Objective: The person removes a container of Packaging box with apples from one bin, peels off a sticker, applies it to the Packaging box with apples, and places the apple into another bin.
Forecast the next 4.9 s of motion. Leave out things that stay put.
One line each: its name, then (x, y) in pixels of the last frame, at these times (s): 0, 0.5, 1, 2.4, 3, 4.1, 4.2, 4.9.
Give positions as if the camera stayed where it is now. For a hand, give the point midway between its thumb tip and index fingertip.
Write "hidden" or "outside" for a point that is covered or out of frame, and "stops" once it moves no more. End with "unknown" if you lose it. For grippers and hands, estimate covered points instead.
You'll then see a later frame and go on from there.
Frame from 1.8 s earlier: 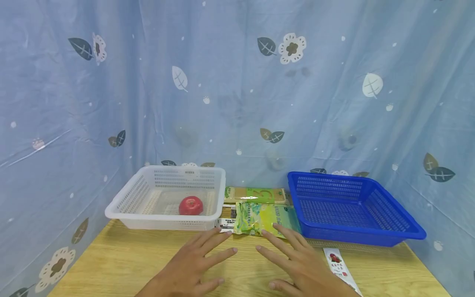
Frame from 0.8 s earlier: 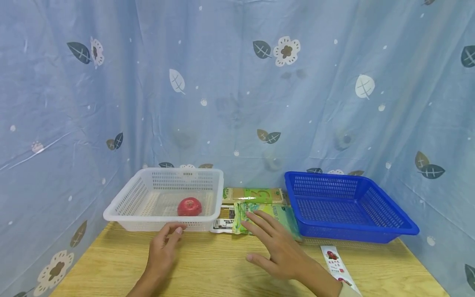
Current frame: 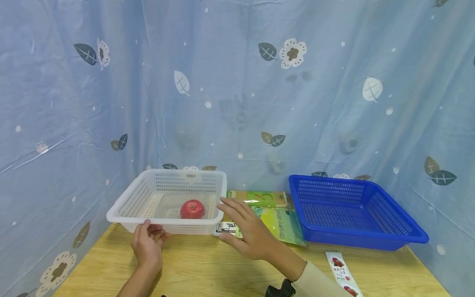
clear plastic box with a red apple: (183, 207) (183, 207) (183, 207) (181, 206) (179, 205) (181, 198) (181, 197) (192, 186)
left hand: (149, 224) (136, 219) stops
right hand: (219, 221) (210, 206) (206, 188) (194, 196) (191, 195) (199, 185) (200, 184) (212, 174)

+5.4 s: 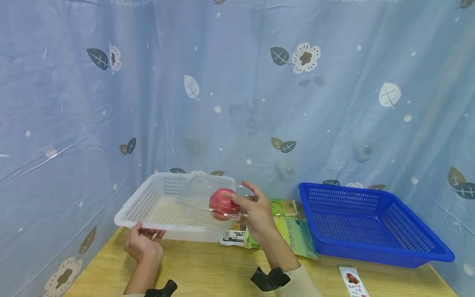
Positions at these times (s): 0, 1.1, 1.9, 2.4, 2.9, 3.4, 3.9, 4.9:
clear plastic box with a red apple: (214, 199) (263, 226) (268, 265) (268, 273) stops
left hand: (140, 224) (141, 223) (140, 223) (141, 223) (168, 234) (202, 238) (228, 249) (237, 255)
right hand: (238, 189) (287, 216) (293, 251) (291, 260) (298, 255) (328, 271) (351, 278) (352, 281)

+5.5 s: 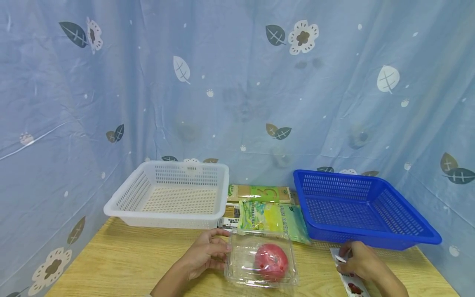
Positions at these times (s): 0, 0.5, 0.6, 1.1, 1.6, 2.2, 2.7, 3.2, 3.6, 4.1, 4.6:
white fruit label sticker: (341, 259) (342, 259) (342, 259) (341, 259) (341, 262) (332, 252) (320, 248) (318, 249) (296, 242) (266, 247) (261, 247)
right hand: (341, 266) (345, 271) (346, 270) (345, 269) (346, 267) (332, 251) (323, 240) (321, 248) (297, 239) (265, 249) (258, 252)

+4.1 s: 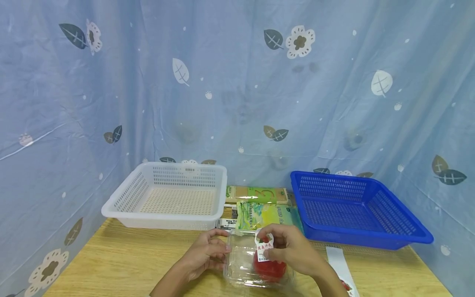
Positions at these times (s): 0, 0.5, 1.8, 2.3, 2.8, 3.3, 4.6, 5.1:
right hand: (263, 248) (256, 252) (254, 255) (255, 255) (257, 252) (256, 251) (255, 253) (258, 254)

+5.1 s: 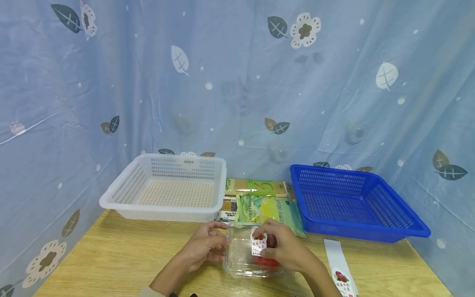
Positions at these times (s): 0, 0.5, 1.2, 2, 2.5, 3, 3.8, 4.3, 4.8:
clear plastic box with a red apple: (259, 251) (259, 250) (260, 250) (261, 250) (261, 250) (262, 249) (263, 250) (275, 239) (301, 209)
white fruit label sticker: (259, 242) (257, 243) (259, 243) (260, 241) (260, 241) (260, 241) (263, 242) (275, 231) (300, 200)
left hand: (229, 236) (230, 236) (229, 233) (230, 232) (232, 236) (233, 237) (234, 238) (244, 225) (269, 197)
right hand: (257, 248) (254, 240) (262, 243) (290, 227) (347, 208) (392, 226) (390, 232) stops

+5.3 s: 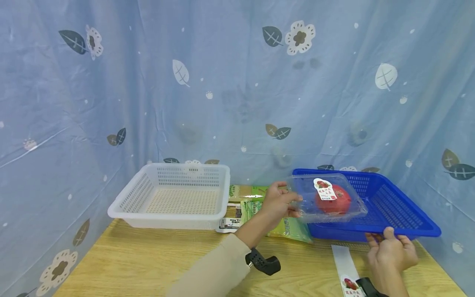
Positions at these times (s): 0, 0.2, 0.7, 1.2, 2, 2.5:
clear plastic box with a red apple: (325, 198) (335, 196) (339, 201) (335, 207) (338, 211) (338, 211)
white fruit label sticker: (325, 190) (336, 189) (342, 195) (342, 204) (337, 207) (337, 207)
left hand: (297, 190) (308, 190) (319, 192) (325, 205) (317, 198) (306, 212)
right hand: (398, 233) (398, 233) (399, 232) (399, 232) (398, 233) (414, 239)

